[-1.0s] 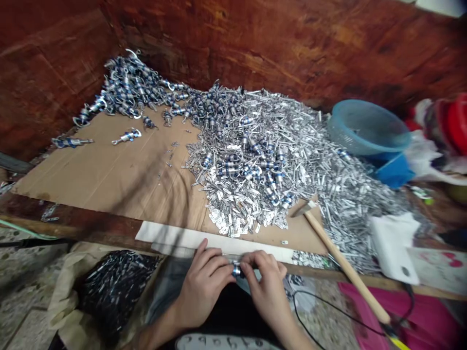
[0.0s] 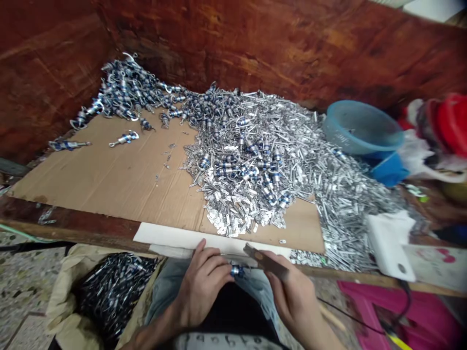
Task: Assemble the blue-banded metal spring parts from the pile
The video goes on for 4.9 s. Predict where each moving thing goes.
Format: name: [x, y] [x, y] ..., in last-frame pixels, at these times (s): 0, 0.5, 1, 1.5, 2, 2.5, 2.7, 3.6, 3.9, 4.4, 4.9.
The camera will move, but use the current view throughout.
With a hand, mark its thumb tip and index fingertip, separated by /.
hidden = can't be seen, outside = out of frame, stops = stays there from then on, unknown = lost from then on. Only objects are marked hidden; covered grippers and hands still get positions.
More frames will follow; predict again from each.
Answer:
wooden-handled hammer: [301, 294] [324, 291] [341, 255] [341, 255] [341, 255] [341, 255] [341, 255] [341, 255] [341, 255] [334, 272] [307, 307]
right hand: [267, 271]/[255, 256] [284, 242]/[277, 232] [256, 228]/[255, 228] [246, 275]/[242, 282] [248, 266]/[242, 265] [242, 261]/[240, 267] [251, 245]/[250, 246] [240, 259]/[237, 264] [239, 254]/[244, 252] [303, 232]/[304, 228] [262, 279]/[250, 264]

